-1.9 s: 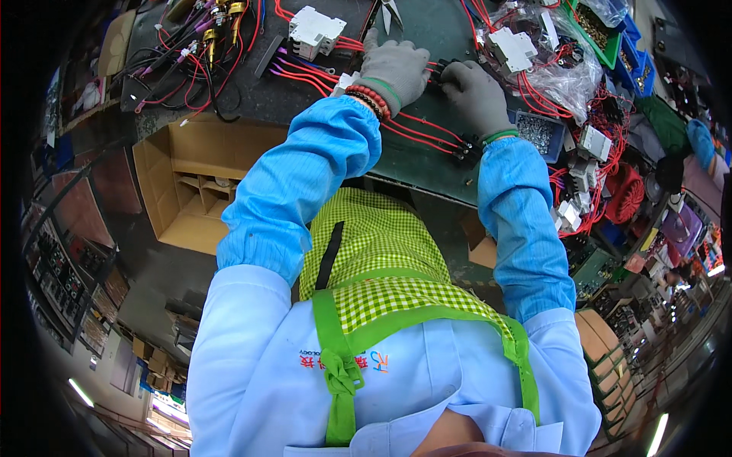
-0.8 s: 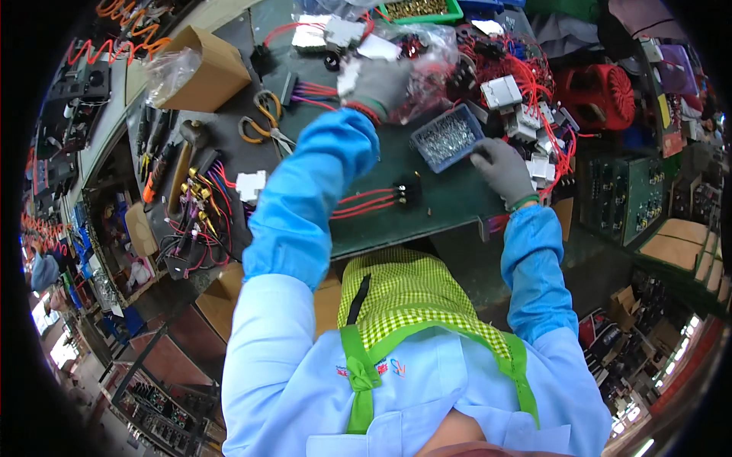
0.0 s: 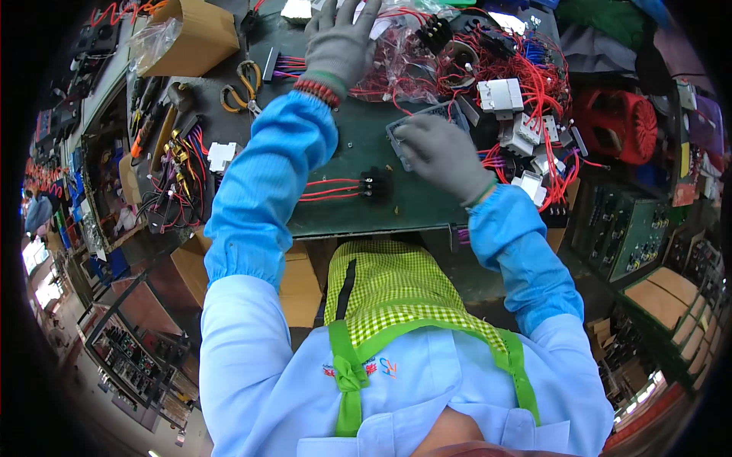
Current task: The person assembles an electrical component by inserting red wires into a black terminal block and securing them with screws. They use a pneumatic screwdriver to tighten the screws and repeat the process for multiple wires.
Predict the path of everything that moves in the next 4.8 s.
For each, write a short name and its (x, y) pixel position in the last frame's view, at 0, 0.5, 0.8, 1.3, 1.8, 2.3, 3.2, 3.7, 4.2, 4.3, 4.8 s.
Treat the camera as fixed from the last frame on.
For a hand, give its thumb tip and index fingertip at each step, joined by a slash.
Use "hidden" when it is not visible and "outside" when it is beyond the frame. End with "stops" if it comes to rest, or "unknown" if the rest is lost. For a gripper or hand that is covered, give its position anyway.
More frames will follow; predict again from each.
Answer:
white round dish of brass parts: (457, 64) (457, 64) (457, 64) (444, 61) (435, 63) (397, 93) (332, 93) (286, 82) (282, 92) stops
clear plastic bag of red wires: (398, 66) (394, 60) (376, 42) (356, 67) stops
white breaker with red wires and black terminal block: (368, 34) (309, 50) (309, 50) (309, 50) (309, 50) (309, 50) (309, 50) (309, 50) hidden hidden hidden
tangled bundle of thin red and black wires: (494, 55) (481, 53) (480, 51) (470, 41) (480, 41) (475, 41) (489, 38) (481, 48) stops
left hand: (373, 29)/(374, 8) (397, 85)/(405, 71) (361, 47)/(365, 34) (429, 72)/(418, 73) (421, 60)/(407, 60) (381, 90)/(367, 91) (310, 95)/(308, 99) (270, 91)/(258, 94) (356, 192)/(354, 175) (358, 193)/(355, 177) (343, 179)/(342, 163)
right hand: (412, 141)/(409, 124) (450, 93)/(459, 69) (454, 89)/(461, 67) (439, 82)/(465, 54) (468, 65)/(481, 53) (461, 73)/(472, 60) (452, 34)/(459, 24) (440, 83)/(437, 71) (428, 77)/(429, 71) (424, 76)/(425, 69) (408, 77)/(408, 67)

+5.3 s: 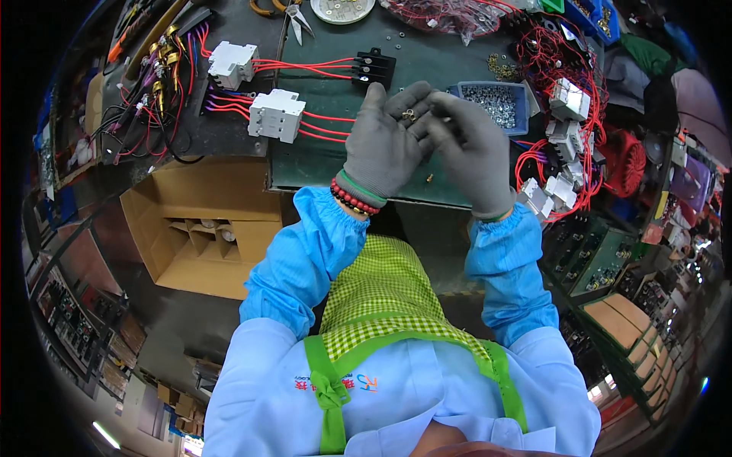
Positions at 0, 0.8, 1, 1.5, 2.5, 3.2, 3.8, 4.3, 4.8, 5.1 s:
small bunch of brass washers: (408, 114) (381, 135) hidden hidden hidden (398, 162) (390, 170) stops
left hand: (370, 84)/(429, 87) (364, 112)/(404, 116) (380, 145)/(398, 138) (398, 150)/(413, 144) (401, 152)/(416, 144) (367, 127)/(419, 140) (371, 139)/(410, 156) (377, 138)/(410, 153) (378, 138)/(411, 151) (367, 136)/(409, 152)
right hand: (433, 124)/(434, 102) (435, 149)/(440, 141) (433, 147)/(436, 141) (423, 137)/(427, 133) (426, 132)/(431, 124) (404, 167)/(405, 153) (425, 148)/(427, 141) (423, 144)/(426, 138) (422, 152)/(422, 141) (423, 158)/(424, 144)

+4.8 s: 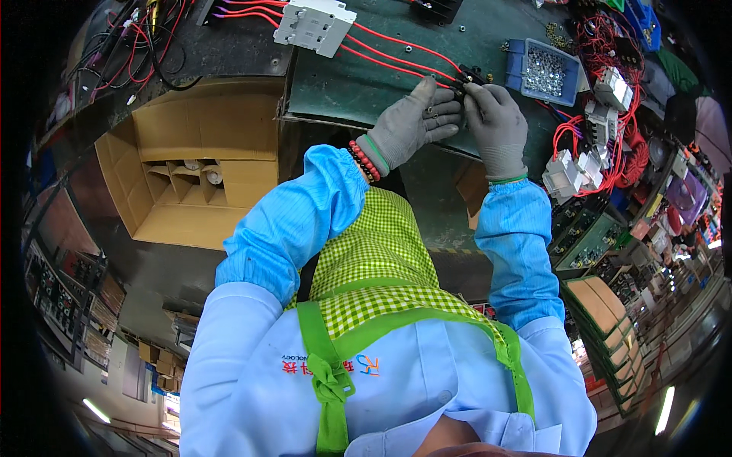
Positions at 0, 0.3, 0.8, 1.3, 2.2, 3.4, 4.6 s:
left hand: (427, 74)/(451, 96) (415, 69)/(452, 97) (409, 70)/(457, 100) (456, 76)/(466, 70) (474, 60)/(476, 49) (436, 100)/(448, 72) (461, 51)/(468, 34)
right hand: (469, 99)/(470, 88) (474, 106)/(479, 91) (447, 127)/(448, 114) (478, 115)/(482, 108) (459, 103)/(467, 96) (495, 139)/(502, 129) (592, 172)/(594, 163)

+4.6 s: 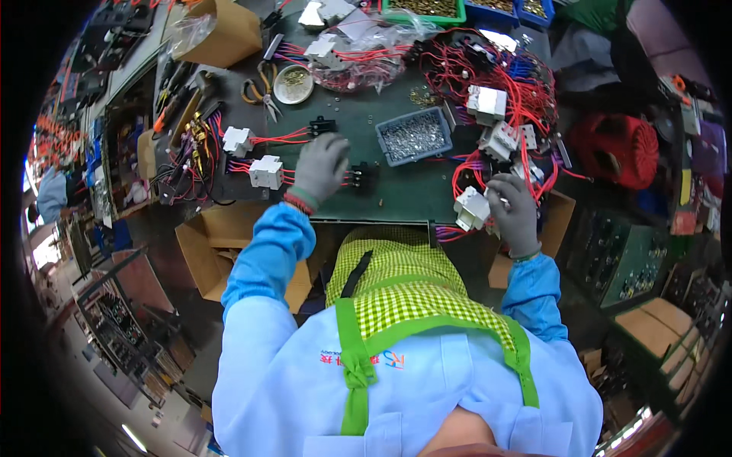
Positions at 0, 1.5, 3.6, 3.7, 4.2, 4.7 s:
pneumatic screwdriver with orange coiled hose: hidden hidden hidden hidden (581, 83) (567, 32)
left hand: (344, 157)/(344, 143) (351, 178)/(360, 167) (365, 174)/(363, 170) (368, 175)/(365, 169) (363, 175)/(361, 170) (362, 177)/(360, 172)
right hand: (489, 192)/(490, 184) (372, 190)/(370, 177) (417, 156)/(427, 139) (461, 134)/(485, 116) (568, 77)/(594, 59) (544, 31)/(546, 3)

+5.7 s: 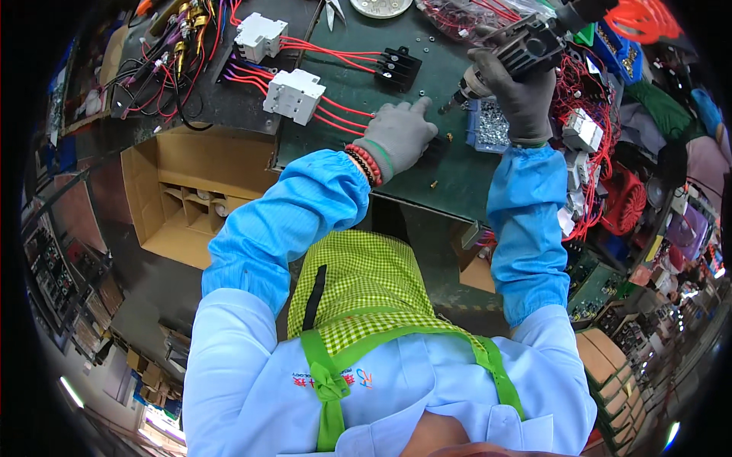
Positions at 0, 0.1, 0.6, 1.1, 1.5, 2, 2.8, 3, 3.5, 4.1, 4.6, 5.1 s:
pneumatic screwdriver with orange coiled hose: (520, 55) (516, 54) (504, 63) (496, 63) (472, 136) (521, 124) (502, 177) (490, 208) (461, 222) (460, 225) (440, 230) (449, 225)
right hand: (475, 56)/(484, 41) (467, 55)/(477, 45) (461, 56)/(470, 46) (451, 57)/(464, 46) (425, 114)/(446, 86) (470, 104)/(485, 81) (470, 159)/(493, 135) (450, 165)/(470, 145) (421, 181)/(443, 168) (421, 180)/(446, 179) (414, 185)/(431, 179) (419, 177)/(439, 171)

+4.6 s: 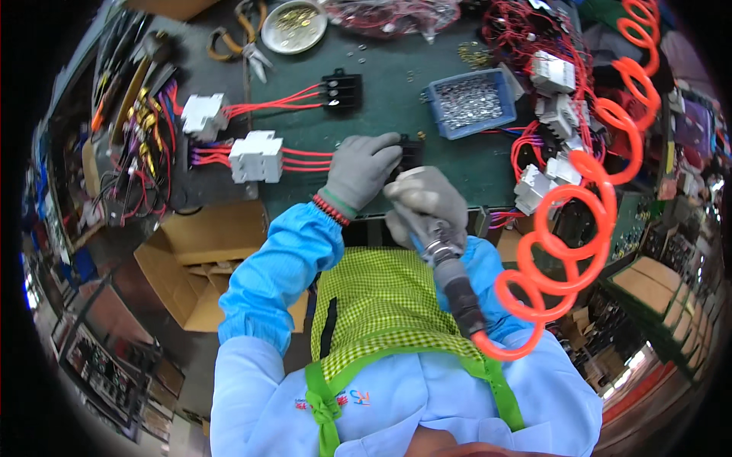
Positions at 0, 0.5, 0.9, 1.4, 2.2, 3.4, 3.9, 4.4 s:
pneumatic screwdriver with orange coiled hose: (435, 240) (442, 232) (469, 205) (477, 193) outside outside (401, 7) (508, 75)
white breaker with red wires and black terminal block: (300, 160) (300, 158) (309, 148) (309, 146) (314, 151) (325, 147) (326, 145) (315, 151)
right hand: (397, 203)/(406, 195) (398, 194)/(411, 184) (415, 181)/(431, 159) (418, 171)/(431, 148) (374, 2)/outside outside (351, 25)/(351, 3) (482, 50)/(491, 16)

